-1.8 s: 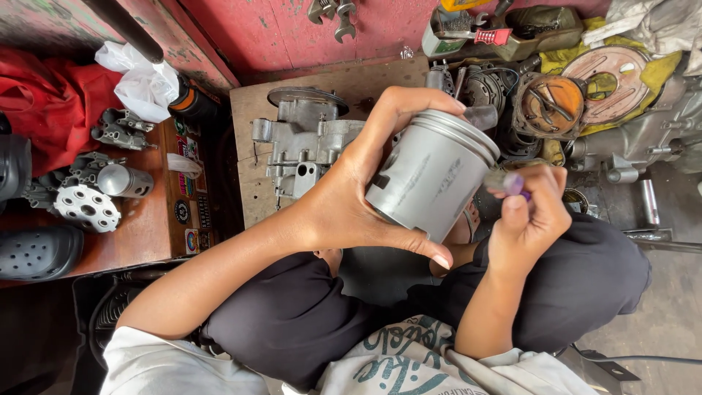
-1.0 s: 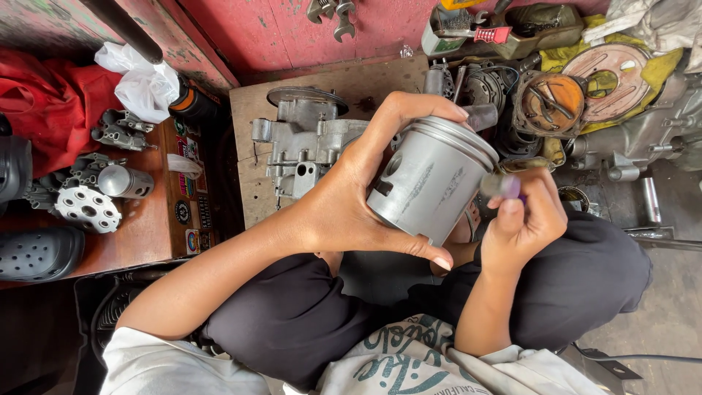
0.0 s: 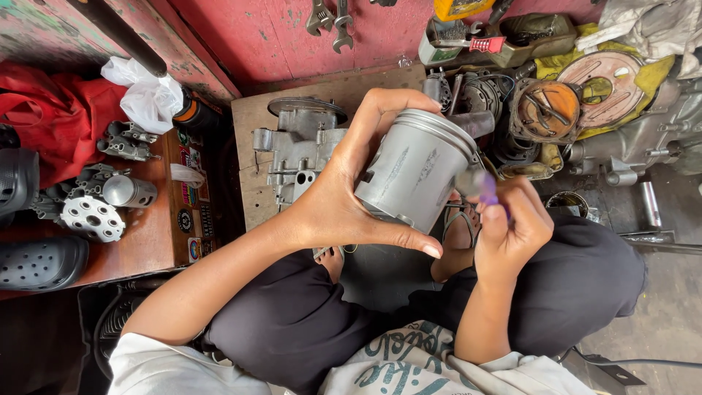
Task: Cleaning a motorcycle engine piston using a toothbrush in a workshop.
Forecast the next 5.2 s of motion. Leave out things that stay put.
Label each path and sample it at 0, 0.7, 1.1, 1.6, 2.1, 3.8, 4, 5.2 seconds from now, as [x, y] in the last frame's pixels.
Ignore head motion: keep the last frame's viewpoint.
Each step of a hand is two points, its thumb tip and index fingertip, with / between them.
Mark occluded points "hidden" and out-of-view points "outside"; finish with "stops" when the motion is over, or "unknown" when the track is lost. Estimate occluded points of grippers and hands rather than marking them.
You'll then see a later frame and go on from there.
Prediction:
silver engine piston: [417, 171] [423, 176] [431, 196] [440, 225] [437, 209] [433, 210] [434, 210] [419, 174]
purple toothbrush: [485, 189] [482, 198] [509, 200] [469, 149] [457, 129] [455, 126] [456, 126] [501, 209]
left hand: [433, 258]/[430, 109] [437, 261]/[437, 112] [439, 273]/[460, 143] [427, 276]/[490, 182] [430, 267]/[482, 164] [427, 266]/[476, 161] [427, 263]/[476, 162] [435, 270]/[434, 118]
right hand: [492, 207]/[478, 213] [488, 214]/[472, 212] [510, 215]/[480, 206] [479, 194]/[465, 193] outside unknown

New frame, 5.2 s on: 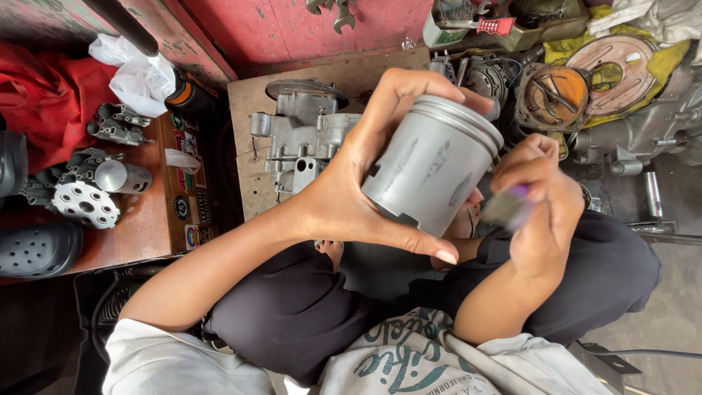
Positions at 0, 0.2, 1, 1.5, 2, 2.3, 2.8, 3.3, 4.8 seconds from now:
purple toothbrush: [513, 201] [497, 185] [499, 193] [519, 172] [509, 190] [520, 176] [513, 184] [484, 210] [504, 171]
left hand: [448, 266]/[452, 102] [443, 258]/[437, 88] [447, 258]/[440, 92] [446, 270]/[446, 100] [448, 266]/[452, 108] [450, 264]/[455, 109] [450, 259]/[453, 107] [451, 249]/[456, 112] [455, 225]/[445, 100]
right hand: [533, 182]/[501, 193] [523, 177]/[497, 186] [519, 181]/[510, 168] [537, 168]/[524, 161] [527, 181]/[515, 172] [538, 166]/[523, 164] [527, 177]/[519, 167] [503, 194]/[497, 181] [518, 159]/[509, 159]

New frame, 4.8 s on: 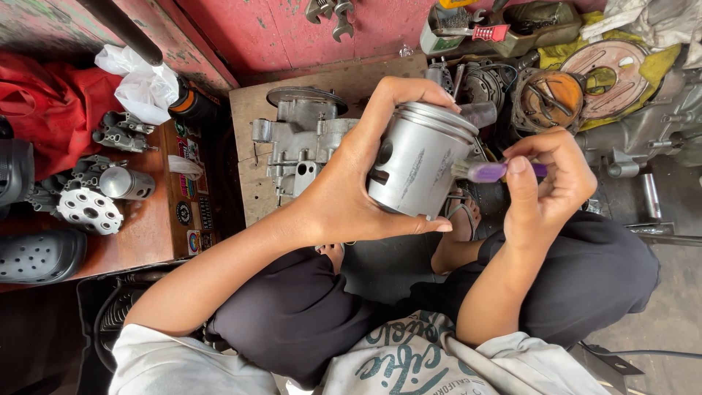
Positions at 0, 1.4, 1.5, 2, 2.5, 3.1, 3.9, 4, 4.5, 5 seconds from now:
purple toothbrush: [501, 171] [458, 190] [485, 174] [498, 163] [478, 178] [496, 170] [489, 173] [501, 166] [490, 179] [476, 187]
left hand: [454, 223]/[442, 102] [441, 213]/[452, 122] [432, 220]/[453, 122] [423, 218]/[450, 122] [435, 208]/[449, 122] [426, 215]/[450, 121] [425, 215]/[449, 123] [422, 220]/[448, 122] [431, 226]/[453, 127] [434, 222]/[452, 127]
right hand: [515, 159]/[506, 160] [474, 175]/[477, 169] [494, 161]/[492, 159] [503, 153]/[507, 154] [484, 166]/[487, 160] [501, 159]/[506, 156] [495, 161]/[500, 154] [508, 154]/[512, 150] [496, 168]/[503, 153] [483, 174]/[489, 159]

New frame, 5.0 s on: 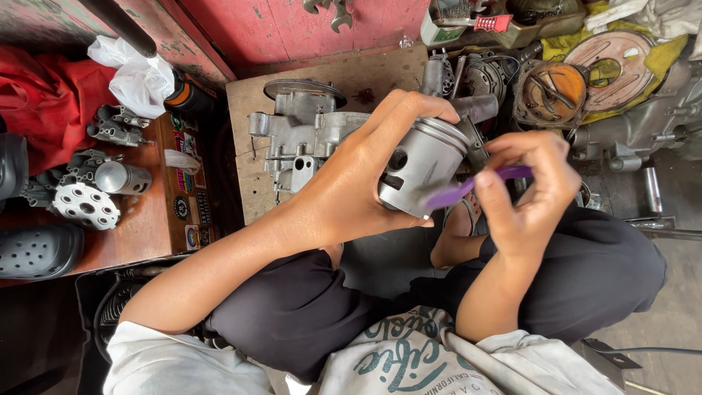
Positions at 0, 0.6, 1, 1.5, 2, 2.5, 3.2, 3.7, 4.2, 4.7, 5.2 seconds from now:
purple toothbrush: [476, 183] [483, 181] [475, 188] [492, 177] [506, 166] [498, 172] [477, 188] [487, 181] [497, 176] [499, 176] [487, 182]
left hand: [433, 219]/[452, 121] [435, 217]/[454, 120] [440, 217]/[454, 120] [438, 217]/[455, 120] [431, 220]/[454, 120] [432, 217]/[453, 117] [434, 206]/[453, 119] [440, 214]/[454, 117] [436, 214]/[452, 115] [432, 214]/[453, 114] [451, 206]/[451, 111]
right hand: [484, 170]/[490, 154] [492, 167]/[501, 145] [484, 174]/[495, 151] [500, 164]/[508, 144] [512, 155]/[524, 139] [504, 162]/[515, 143] [485, 178]/[495, 154] [494, 168]/[508, 146] [500, 165]/[517, 144] [506, 164]/[523, 141] [492, 171]/[506, 148]

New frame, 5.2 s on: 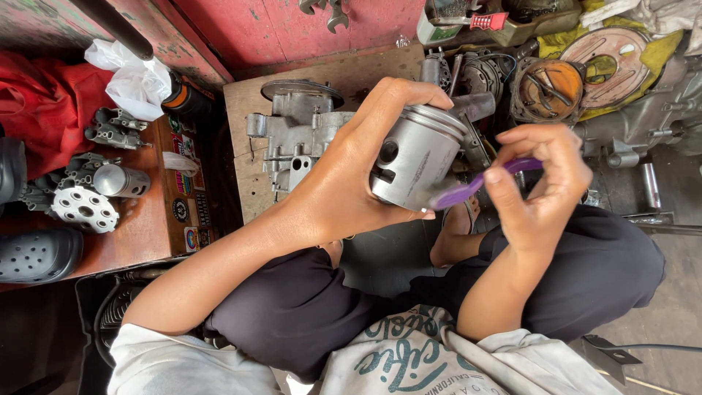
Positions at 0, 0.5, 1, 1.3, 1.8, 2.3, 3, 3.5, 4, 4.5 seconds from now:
purple toothbrush: [484, 180] [475, 185] [471, 188] [488, 175] [471, 185] [476, 184] [491, 169] [471, 186] [474, 184] [492, 170]
left hand: [447, 204]/[446, 109] [442, 203]/[446, 107] [451, 203]/[447, 108] [437, 212]/[446, 111] [439, 207]/[446, 110] [440, 206]/[449, 112] [433, 217]/[447, 112] [440, 211]/[446, 111] [442, 209]/[448, 114] [432, 215]/[446, 113]
right hand: [489, 169]/[502, 145] [481, 173]/[494, 147] [482, 172]/[501, 138] [494, 164]/[518, 133] [481, 169]/[503, 137] [484, 168]/[507, 136] [498, 158]/[517, 133] [481, 169]/[500, 141] [484, 169]/[510, 138] [499, 157]/[523, 132]

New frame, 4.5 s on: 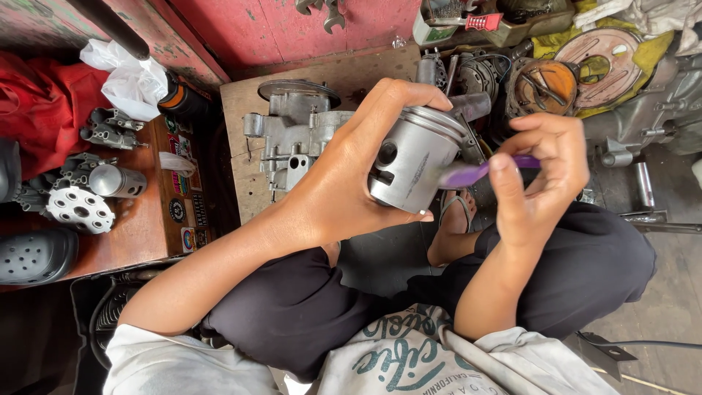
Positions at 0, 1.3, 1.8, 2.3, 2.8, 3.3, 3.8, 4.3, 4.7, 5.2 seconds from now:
purple toothbrush: [488, 168] [491, 159] [494, 152] [489, 158] [466, 177] [462, 180] [473, 168] [499, 149] [494, 153] [481, 165]
right hand: [496, 155]/[518, 131] [499, 147]/[513, 130] [502, 141]/[515, 127] [495, 146]/[512, 130] [475, 162]/[492, 140] [475, 164]/[491, 140] [485, 153]/[501, 134] [508, 139]/[524, 125] [501, 142]/[519, 129] [490, 153]/[504, 135]

